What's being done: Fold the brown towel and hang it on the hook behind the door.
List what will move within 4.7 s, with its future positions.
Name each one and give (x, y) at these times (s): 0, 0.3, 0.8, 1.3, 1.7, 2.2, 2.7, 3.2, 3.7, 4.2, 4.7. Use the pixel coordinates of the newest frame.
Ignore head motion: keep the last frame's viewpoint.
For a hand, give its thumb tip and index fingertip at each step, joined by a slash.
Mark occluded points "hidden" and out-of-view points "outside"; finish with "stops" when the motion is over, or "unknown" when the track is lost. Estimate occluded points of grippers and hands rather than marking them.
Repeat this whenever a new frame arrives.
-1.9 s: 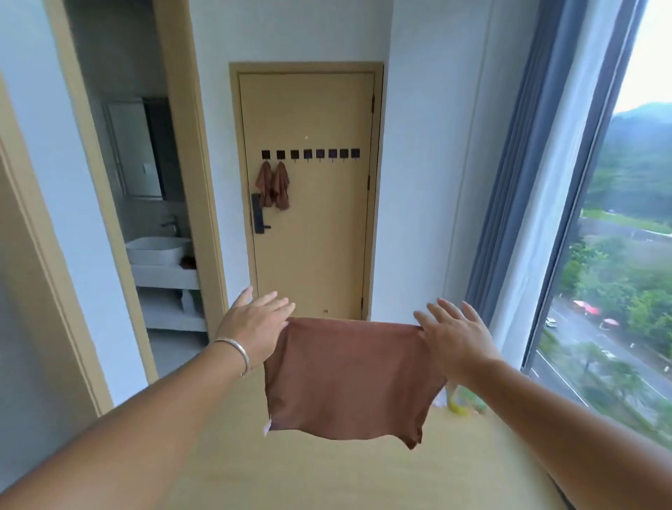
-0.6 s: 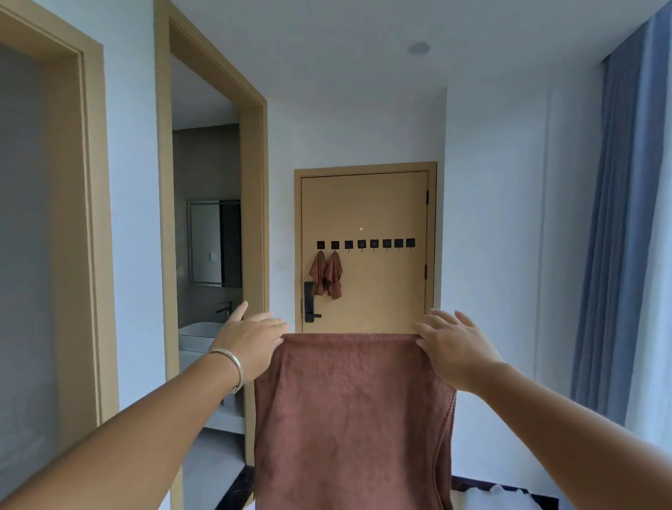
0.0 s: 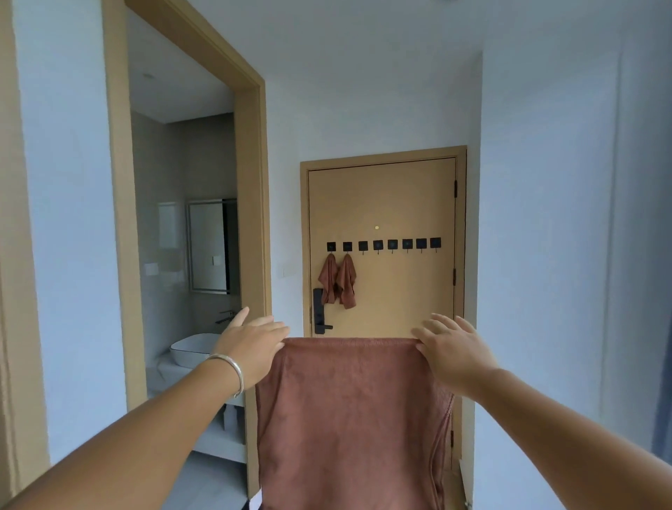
brown towel: (353, 425) (338, 368) (326, 326) (335, 298) (344, 287) (351, 277) (355, 270) (360, 266) stops
left hand: (277, 337)/(287, 330) (286, 314)/(294, 310) (291, 291)/(297, 290) (306, 272)/(311, 271) (319, 262)/(324, 259) (332, 255)/(336, 253) (339, 252)/(340, 252) (339, 255)/(350, 248) (348, 253)/(353, 250) (355, 269)/(359, 267) (353, 258)/(354, 259)
right hand: (419, 340)/(410, 329) (389, 317)/(385, 311) (365, 290)/(364, 287) (364, 273)/(363, 271) (370, 262)/(370, 261) (373, 257)/(374, 257) (374, 251)/(375, 251) (379, 251)/(372, 247) (373, 252)/(370, 249) (368, 267)/(367, 262) (370, 262)/(368, 258)

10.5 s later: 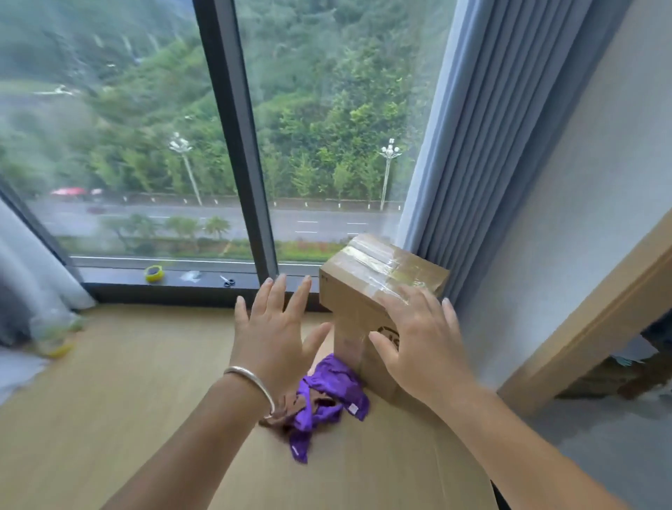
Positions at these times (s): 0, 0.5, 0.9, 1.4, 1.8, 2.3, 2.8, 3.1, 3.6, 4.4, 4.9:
brown towel: (286, 410) (286, 410) (286, 410) (286, 410) (283, 404) (275, 402) (210, 424) (172, 481) outside outside outside
left hand: (325, 319)/(306, 271) (288, 310)/(263, 281) (261, 321)/(242, 302) (259, 376)/(246, 364) (264, 397)/(252, 399) (248, 398)/(249, 399) (162, 422)/(166, 421) (127, 448)/(131, 446) outside/(51, 509) outside outside
right hand: (373, 332)/(379, 293) (335, 306)/(333, 281) (296, 314)/(294, 295) (278, 371)/(275, 362) (276, 386)/(277, 375) (269, 381)/(269, 383) (214, 396)/(214, 399) (157, 443)/(144, 431) (118, 485)/(101, 473) (201, 493)/(189, 499) (203, 499)/(203, 501)

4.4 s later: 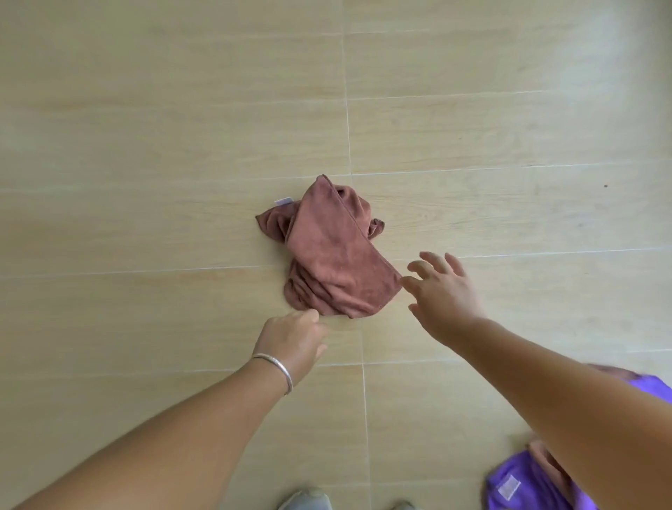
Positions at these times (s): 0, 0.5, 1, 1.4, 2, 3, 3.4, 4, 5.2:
brown towel: (329, 250) (330, 246) (325, 198) hidden hidden hidden hidden hidden (374, 451)
left hand: (325, 340)/(319, 333) (313, 297)/(322, 292) (218, 261)/(209, 267) outside unknown
right hand: (412, 302)/(398, 279) (395, 294)/(393, 296) (464, 238)/(452, 229) unknown

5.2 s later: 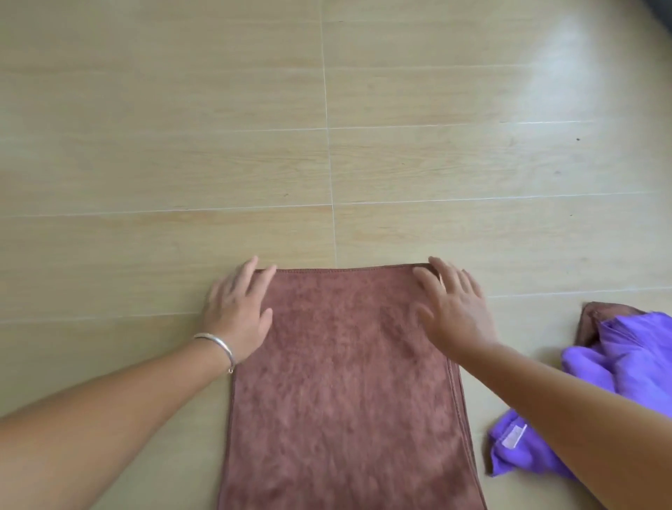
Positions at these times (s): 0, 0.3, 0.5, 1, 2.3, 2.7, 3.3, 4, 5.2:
brown towel: (349, 389) (345, 389) (342, 338) (342, 304) hidden hidden hidden hidden hidden
left hand: (270, 308)/(270, 266) (313, 396)/(309, 340) (310, 338)/(308, 290) (279, 429)/(297, 376) unknown
right hand: (418, 307)/(418, 271) (375, 408)/(373, 357) (368, 348)/(367, 300) (411, 432)/(392, 382) unknown

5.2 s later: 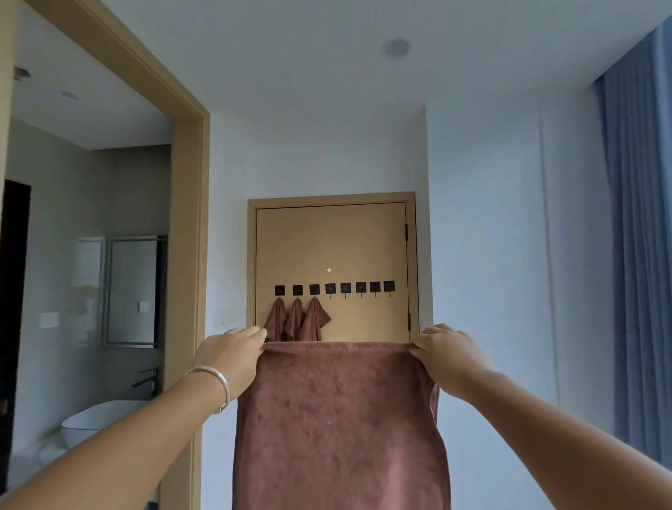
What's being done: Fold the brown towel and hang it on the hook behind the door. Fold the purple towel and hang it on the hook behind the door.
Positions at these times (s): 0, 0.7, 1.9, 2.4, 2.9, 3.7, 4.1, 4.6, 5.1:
brown towel: (340, 426) (347, 358) (329, 328) (325, 319) (329, 313) (333, 320) (330, 321) (332, 318) (331, 304)
left hand: (260, 338)/(259, 348) (297, 317)/(298, 322) (299, 302)/(302, 296) (298, 299)/(306, 298) (311, 301)/(319, 295) (322, 309)/(327, 302) (319, 318)/(325, 312) (332, 298)/(332, 292) (371, 299)/(374, 288)
right hand: (411, 342)/(416, 354) (384, 316)/(382, 321) (352, 297)/(351, 301) (349, 297)/(343, 297) (345, 296)/(338, 296) (340, 303)/(339, 301) (335, 317)/(332, 307) (348, 307)/(345, 301) (382, 300)/(387, 293)

